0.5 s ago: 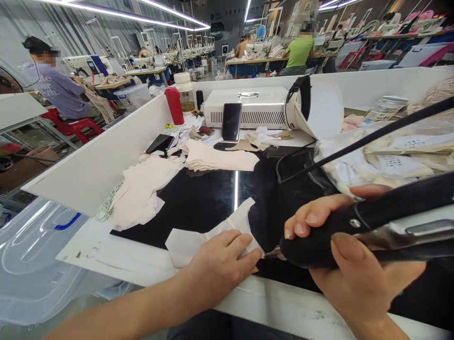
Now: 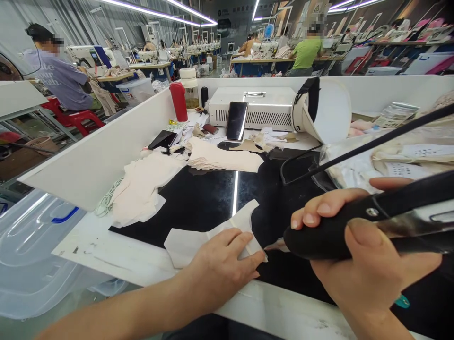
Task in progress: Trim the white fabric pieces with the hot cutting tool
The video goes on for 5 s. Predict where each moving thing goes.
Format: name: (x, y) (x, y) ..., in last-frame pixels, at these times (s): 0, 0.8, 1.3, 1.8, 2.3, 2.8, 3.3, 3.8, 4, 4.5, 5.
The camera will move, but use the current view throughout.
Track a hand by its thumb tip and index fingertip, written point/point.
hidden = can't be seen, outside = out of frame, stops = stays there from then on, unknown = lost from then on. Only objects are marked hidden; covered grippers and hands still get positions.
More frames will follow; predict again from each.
black hot cutting tool: (387, 221) (366, 198) (377, 228) (378, 227) (374, 231) (368, 231) (361, 216) (359, 212) (361, 216) stops
white fabric piece: (219, 233) (216, 233) (248, 249) (248, 262) (244, 271) (246, 269) (250, 267) (252, 259) (237, 276) (238, 271) (239, 271)
left hand: (260, 266)/(261, 254) (261, 271)/(263, 253) (265, 280)/(262, 268) (249, 258)/(248, 253) (250, 263)/(255, 253) (253, 268)/(257, 256) (252, 271)/(257, 256) (258, 280)/(259, 256) (252, 248)/(252, 245) (244, 239)/(248, 241) (243, 245)/(247, 246)
right hand: (338, 209)/(370, 186) (301, 191)/(336, 174) (322, 220)/(352, 193) (319, 220)/(350, 195) (324, 221)/(357, 194) (320, 219)/(356, 193) (298, 202)/(342, 184) (294, 198)/(333, 181) (298, 202)/(337, 183) (301, 203)/(336, 184) (300, 199)/(339, 181)

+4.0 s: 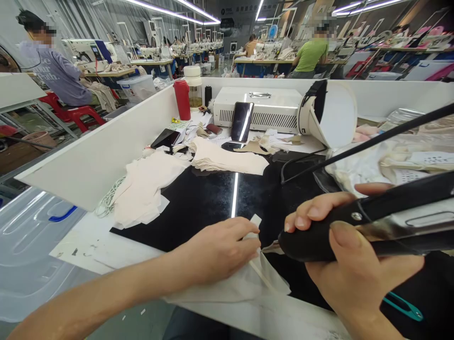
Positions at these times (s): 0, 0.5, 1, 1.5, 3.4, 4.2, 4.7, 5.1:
black hot cutting tool: (377, 225) (377, 224) (374, 225) (364, 207) (377, 174) stops
white fabric piece: (243, 281) (242, 276) (244, 277) (244, 279) (260, 258) (225, 214) (231, 205) (230, 199)
left hand: (258, 254)/(257, 250) (250, 244)/(253, 245) (248, 250)/(252, 250) (248, 249)/(252, 248) (233, 227)/(248, 239) (218, 193)/(219, 197) (222, 176)/(222, 192) (223, 167)/(208, 185)
right hand: (318, 210)/(359, 191) (322, 212)/(357, 193) (320, 208)/(361, 189) (302, 196)/(343, 181) (270, 197)/(241, 203) (218, 186)/(226, 195) (219, 179)/(221, 188) (223, 177)/(225, 188)

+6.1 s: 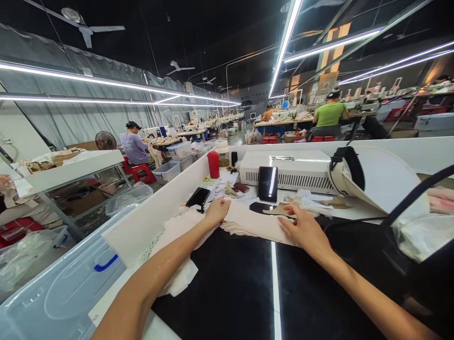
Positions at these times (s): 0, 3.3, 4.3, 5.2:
white fabric piece: hidden (248, 299) (263, 302) outside
right hand: (280, 217)/(280, 213) (277, 327)/(269, 316) (282, 330)/(285, 332) unknown

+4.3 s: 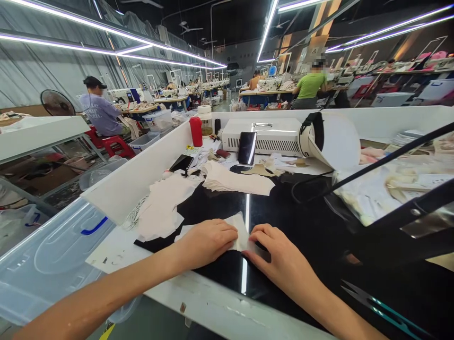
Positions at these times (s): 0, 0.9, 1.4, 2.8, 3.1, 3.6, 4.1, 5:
black hot cutting tool: (411, 225) (411, 225) (327, 178) (310, 173) (316, 173) (318, 175) (323, 171) (325, 170)
white fabric piece: (236, 234) (249, 266) (253, 276) (249, 269) (248, 270) stops
left hand: (233, 240)/(236, 244) (249, 245)/(254, 254) (249, 257)/(255, 263) (248, 252)/(256, 234) (248, 254)/(255, 234) (245, 255)/(255, 235) (242, 253)/(255, 233) (241, 253)/(255, 234)

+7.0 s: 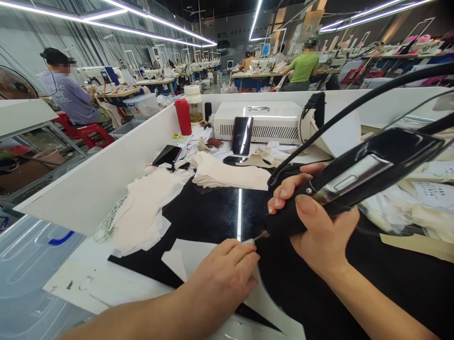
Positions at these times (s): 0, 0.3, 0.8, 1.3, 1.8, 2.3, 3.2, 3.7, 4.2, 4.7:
black hot cutting tool: (348, 182) (349, 181) (349, 180) (350, 181) (356, 182) (353, 183) (349, 184) (341, 185) (334, 187) (340, 188)
left hand: (254, 275)/(262, 265) (257, 273)/(262, 263) (257, 269)/(256, 266) (261, 267)/(258, 261) (259, 267)/(258, 261) (259, 268)/(258, 260) (260, 273)/(257, 257) stops
right hand: (281, 191)/(303, 175) (282, 192)/(303, 174) (287, 188)/(305, 173) (285, 190)/(306, 176) (288, 188)/(309, 176) (285, 190)/(307, 175) (282, 192)/(303, 178) (276, 192)/(296, 180) stops

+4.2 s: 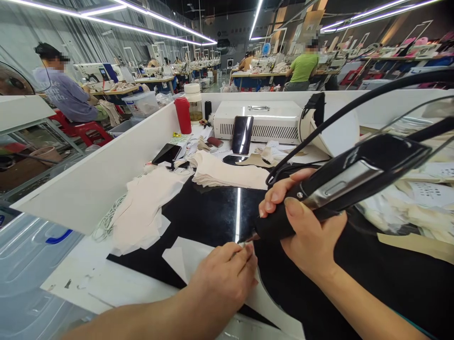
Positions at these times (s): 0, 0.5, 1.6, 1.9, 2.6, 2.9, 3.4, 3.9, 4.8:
black hot cutting tool: (335, 186) (341, 187) outside outside outside outside outside hidden outside
white fabric piece: (257, 293) (256, 293) (211, 251) (208, 246) (206, 244) (205, 244) (207, 245) stops
left hand: (260, 272)/(255, 256) (259, 270)/(254, 255) (238, 243)/(238, 235) (263, 273)/(265, 267) (268, 279)/(262, 282) (261, 279)/(262, 285) (261, 279)/(265, 287) (261, 286)/(266, 289) (252, 288)/(252, 289)
right hand: (278, 193)/(292, 181) (283, 196)/(295, 179) (345, 231)/(367, 205) (361, 254)/(381, 220) (355, 261)/(372, 223) (330, 254)/(373, 225) (327, 255)/(370, 228) (369, 277)/(379, 235) (372, 293)/(381, 247)

